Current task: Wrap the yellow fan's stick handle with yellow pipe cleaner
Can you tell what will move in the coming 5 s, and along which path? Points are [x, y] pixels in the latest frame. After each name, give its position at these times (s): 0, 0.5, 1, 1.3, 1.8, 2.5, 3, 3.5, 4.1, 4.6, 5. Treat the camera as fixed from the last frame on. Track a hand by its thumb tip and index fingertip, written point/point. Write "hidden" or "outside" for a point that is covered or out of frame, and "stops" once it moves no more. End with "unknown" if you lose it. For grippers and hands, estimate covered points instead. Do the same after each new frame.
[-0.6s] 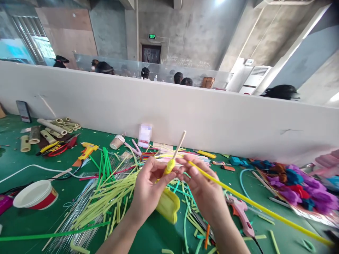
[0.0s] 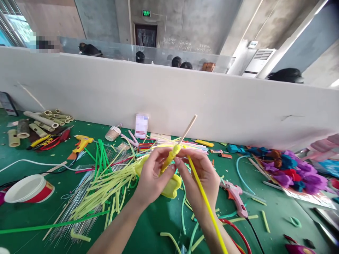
yellow fan with stick handle: [167, 176] [168, 169] [167, 170] [167, 172] [168, 188] [153, 171] [149, 185] [151, 186] [148, 183] [146, 183] [145, 183]
long yellow pipe cleaner: [209, 208] [197, 211] [196, 215] [210, 210] [228, 204] [236, 149] [231, 149] [235, 135] [236, 119] [238, 136] [227, 77]
left hand: [178, 164]/[174, 151] [173, 166]/[178, 162] [170, 165]/[172, 168] [166, 164]/[171, 164] [175, 168]/[183, 168] [166, 164]/[163, 164] [162, 164]/[164, 161] [159, 162]/[158, 162] [154, 159]/[153, 159] stops
right hand: [177, 160]/[182, 154] [174, 161]/[179, 161] [174, 162]/[174, 164] [173, 161]/[171, 161] [174, 163]/[177, 164] [196, 157]/[194, 154] [171, 157]/[169, 160] [166, 153]/[164, 155] [161, 150]/[159, 155] [157, 152]/[154, 155] [157, 148]/[158, 154]

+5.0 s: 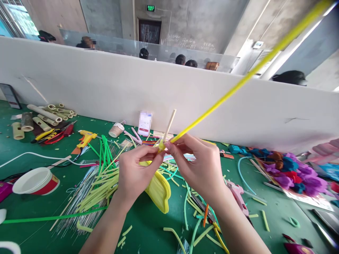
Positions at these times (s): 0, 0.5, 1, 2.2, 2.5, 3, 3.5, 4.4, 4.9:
yellow fan with stick handle: [157, 179] [152, 176] [154, 173] [165, 183] [168, 185] [169, 189] [164, 190] [163, 199] [171, 192]
long yellow pipe cleaner: [249, 76] [229, 151] [177, 152] [171, 156] [170, 156] [178, 157] [183, 161] [180, 156] [180, 160]
left hand: [163, 154]/[162, 154] [159, 153]/[159, 150] [162, 154]/[164, 153] [167, 155]/[165, 151] [172, 171]/[169, 160] [177, 164]/[179, 163] [180, 169]/[181, 171] [179, 165]/[181, 167] [180, 171]/[176, 165]
right hand: [169, 145]/[170, 151] [171, 149]/[168, 153] [180, 156]/[179, 163] [171, 161]/[165, 155] [171, 163]/[166, 158] [181, 159]/[178, 159] [180, 163]/[177, 167] [180, 158]/[181, 159] [171, 162]/[176, 164]

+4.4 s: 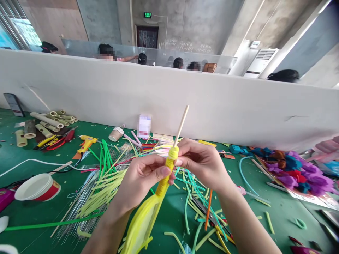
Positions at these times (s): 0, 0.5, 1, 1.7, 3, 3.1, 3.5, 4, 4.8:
yellow fan with stick handle: [156, 201] [166, 194] [161, 205] [165, 203] [167, 200] [164, 204] [171, 204] [160, 209] [163, 215]
long yellow pipe cleaner: [173, 158] [174, 162] [173, 158] [172, 158] [171, 159] [172, 159] [179, 161] [174, 161] [178, 162]
left hand: [173, 167]/[175, 169] [175, 173]/[171, 167] [173, 167]/[175, 171] [179, 170]/[176, 176] [177, 171]/[174, 169] [176, 171]/[174, 175] [180, 179]/[179, 174] [174, 170]/[174, 175] [176, 174]/[179, 185]
right hand: [173, 160]/[174, 161] [166, 164]/[170, 166] [173, 162]/[172, 163] [172, 159]/[173, 161] [169, 162]/[173, 163] [172, 162]/[173, 164] [173, 168]/[175, 169] [173, 164]/[173, 165] [179, 168]/[177, 165]

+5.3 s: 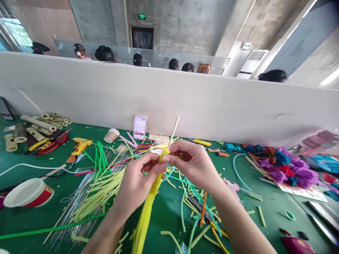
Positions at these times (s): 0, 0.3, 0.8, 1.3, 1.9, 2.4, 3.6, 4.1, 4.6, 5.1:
yellow fan with stick handle: [149, 201] [150, 218] [152, 202] [159, 200] [158, 206] [156, 196] [141, 200] [156, 192] [165, 189] [155, 198]
long yellow pipe cleaner: [165, 155] [168, 164] [167, 155] [168, 154] [171, 158] [167, 154] [167, 154] [170, 154] [165, 158] [163, 154]
left hand: [167, 162]/[167, 163] [166, 171]/[169, 180] [169, 162]/[170, 174] [169, 160]/[172, 171] [171, 168]/[176, 181] [169, 167]/[168, 168] [166, 163]/[167, 168] [171, 162]/[171, 157] [166, 165]/[166, 166] [167, 164]/[167, 166]
right hand: [162, 157]/[168, 160] [169, 166]/[167, 166] [167, 157]/[169, 161] [170, 154]/[167, 158] [172, 161]/[171, 160] [164, 158]/[170, 160] [171, 154]/[171, 160] [170, 156]/[169, 157] [166, 157]/[169, 163] [166, 153]/[165, 157]

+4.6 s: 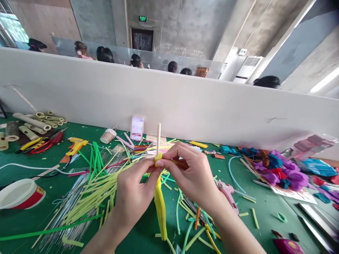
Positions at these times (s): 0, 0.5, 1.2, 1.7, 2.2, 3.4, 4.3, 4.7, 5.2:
yellow fan with stick handle: [159, 190] [149, 200] [147, 193] [139, 202] [148, 207] [141, 196] [153, 193] [140, 203] [151, 167]
long yellow pipe cleaner: [160, 159] [158, 155] [154, 152] [156, 155] [159, 164] [154, 156] [153, 159] [156, 166] [154, 161]
left hand: [161, 167]/[162, 168] [162, 166]/[162, 167] [150, 164]/[154, 159] [159, 165]/[157, 162] [165, 174]/[166, 174] [157, 164]/[161, 160] [158, 166]/[157, 166] [161, 172]/[165, 175] [161, 170]/[156, 166]
right hand: [161, 159]/[164, 164] [161, 154]/[160, 159] [157, 152]/[157, 158] [155, 155]/[157, 159] [158, 166]/[158, 166] [156, 157]/[156, 158] [151, 160]/[155, 159] [157, 165]/[155, 162] [157, 157]/[157, 157]

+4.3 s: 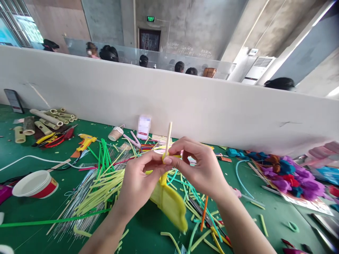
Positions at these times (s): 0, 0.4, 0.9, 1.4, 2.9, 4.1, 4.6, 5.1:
yellow fan with stick handle: [166, 190] [156, 199] [165, 166] [158, 204] [175, 198] [169, 138] [166, 152] [161, 159]
long yellow pipe cleaner: [166, 158] [171, 165] [169, 160] [172, 164] [191, 163] [173, 180] [162, 199] [158, 206]
left hand: [170, 165]/[169, 165] [174, 170]/[178, 174] [173, 169]/[168, 165] [170, 172]/[180, 170] [186, 184]/[189, 175] [177, 170]/[178, 161] [169, 182]/[169, 178] [159, 182]/[167, 183]
right hand: [164, 158]/[168, 158] [172, 164]/[169, 161] [172, 156]/[172, 156] [174, 165]/[176, 164] [194, 157]/[192, 157] [170, 184]/[166, 182] [167, 204]/[152, 202] [159, 216]/[151, 222]

